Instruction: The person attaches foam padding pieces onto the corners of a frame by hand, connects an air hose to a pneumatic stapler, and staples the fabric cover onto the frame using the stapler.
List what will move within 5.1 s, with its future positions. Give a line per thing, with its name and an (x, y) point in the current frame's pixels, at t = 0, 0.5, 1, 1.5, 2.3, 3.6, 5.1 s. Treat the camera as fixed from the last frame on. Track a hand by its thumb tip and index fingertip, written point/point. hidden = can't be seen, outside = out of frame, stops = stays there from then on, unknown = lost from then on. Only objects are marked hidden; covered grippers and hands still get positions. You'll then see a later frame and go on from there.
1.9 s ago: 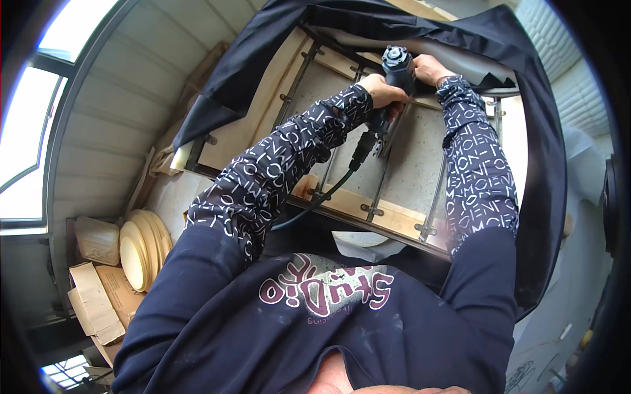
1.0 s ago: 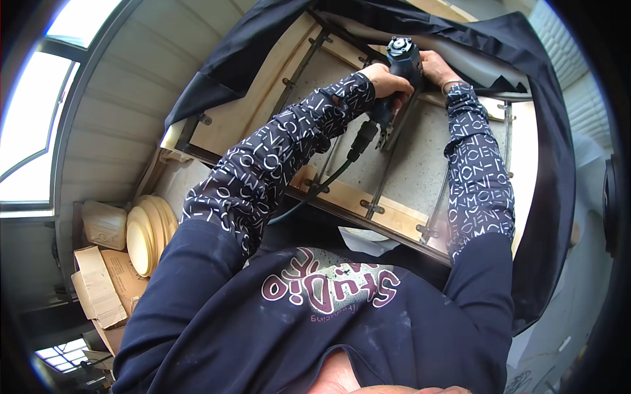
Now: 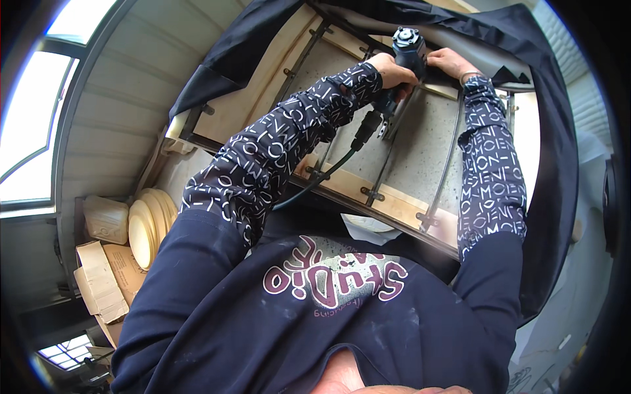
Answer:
blue-black pneumatic stapler with air hose: (402, 67) (399, 66) (398, 66) (401, 67) (399, 66) (409, 68) (320, 74)
black fabric cover: (447, 22) (443, 21) (442, 22) (445, 24) (449, 22) (452, 24) (422, 17)
left hand: (414, 80)/(405, 87) (416, 81)/(405, 86) (414, 79)/(403, 85) (416, 81)/(406, 86) (415, 79)/(406, 85) (419, 85)/(411, 89) (341, 78)/(337, 89)
right hand: (422, 62)/(420, 60) (417, 54)/(415, 55) (415, 46)/(414, 46) (421, 60)/(426, 63) (435, 64)/(433, 57) (447, 84)/(446, 81) (394, 53)/(396, 47)

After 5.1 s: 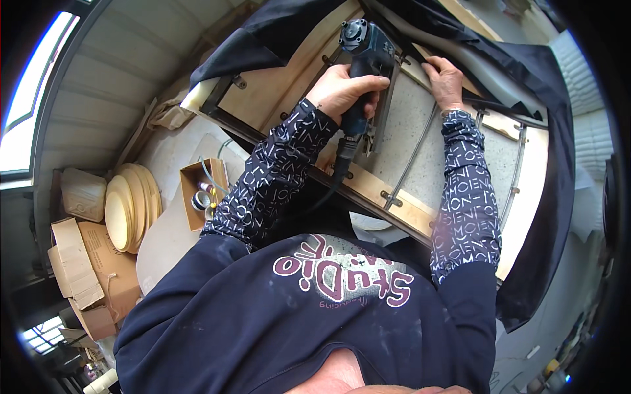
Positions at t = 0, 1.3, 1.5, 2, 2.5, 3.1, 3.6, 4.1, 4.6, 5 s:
blue-black pneumatic stapler with air hose: (366, 71) (412, 56) (419, 58) (433, 66) (430, 58) (434, 56) (433, 57) (390, 69) (385, 93) (388, 91)
black fabric cover: (458, 37) (468, 38) (471, 42) (463, 36) (448, 27) (455, 28) (459, 29) (454, 29) (453, 31) (459, 33)
left hand: (387, 81)/(378, 90) (420, 70)/(407, 72) (421, 73)/(408, 75) (427, 85)/(414, 89) (427, 86)/(415, 91) (431, 83)/(418, 88) (432, 84)/(418, 87) (414, 83)/(403, 92) (402, 110)/(395, 117) (402, 110)/(397, 116)
right hand: (423, 64)/(426, 59) (419, 85)/(413, 79) (426, 83)/(420, 79) (422, 56)/(419, 55) (418, 62)/(413, 58) (421, 55)/(420, 49) (423, 54)/(418, 55) (416, 47)/(409, 47) (414, 55)/(412, 48) (422, 51)/(421, 40)

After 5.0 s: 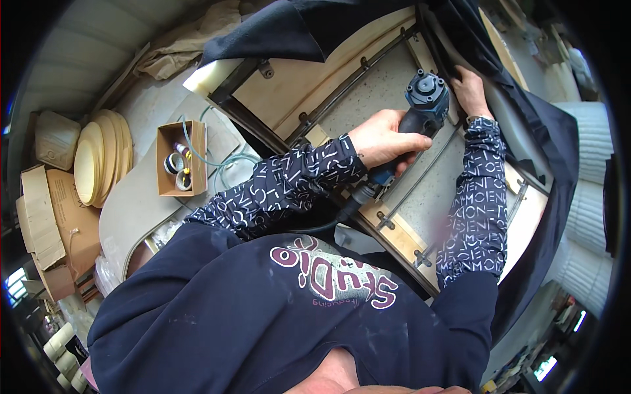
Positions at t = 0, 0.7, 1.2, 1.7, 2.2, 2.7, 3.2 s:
blue-black pneumatic stapler with air hose: (419, 116) (413, 115) (411, 115) (409, 114) (411, 115) (407, 114) (426, 83)
left hand: (428, 142)/(418, 143) (425, 139)/(414, 146) (425, 139)/(413, 145) (425, 138)/(413, 139) (423, 137)/(412, 141) (422, 138)/(409, 140) (443, 104)/(433, 103)
right hand: (451, 74)/(453, 62) (452, 75)/(454, 67) (458, 77)/(456, 66) (457, 78)/(457, 68) (452, 81)/(453, 68) (440, 86)/(443, 80) (435, 99)/(431, 85)

